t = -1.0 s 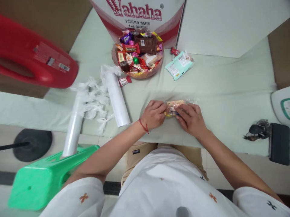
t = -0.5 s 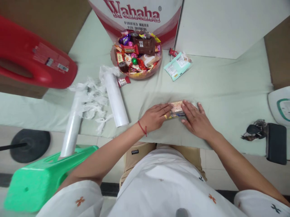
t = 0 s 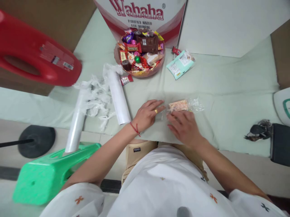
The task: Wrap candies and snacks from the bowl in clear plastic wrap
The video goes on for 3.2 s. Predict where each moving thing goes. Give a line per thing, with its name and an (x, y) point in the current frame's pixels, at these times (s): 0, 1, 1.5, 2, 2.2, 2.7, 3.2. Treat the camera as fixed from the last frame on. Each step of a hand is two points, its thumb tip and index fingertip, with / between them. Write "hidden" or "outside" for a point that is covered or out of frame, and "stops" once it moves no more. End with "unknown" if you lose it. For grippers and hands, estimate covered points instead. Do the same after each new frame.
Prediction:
snack bundle in clear plastic wrap: (179, 107) (186, 110) (187, 110) (186, 110) stops
left hand: (153, 113)/(165, 108) (182, 121)/(178, 121) (180, 114)/(181, 108) (181, 113)/(178, 109) (180, 113)/(177, 110) (180, 107)/(185, 103) (180, 118)/(187, 112)
right hand: (172, 121)/(169, 113) (186, 120)/(186, 124) (196, 100)/(199, 98) (188, 99)/(188, 102) (183, 111)/(180, 112) (181, 120)/(179, 109) (186, 119)/(183, 110)

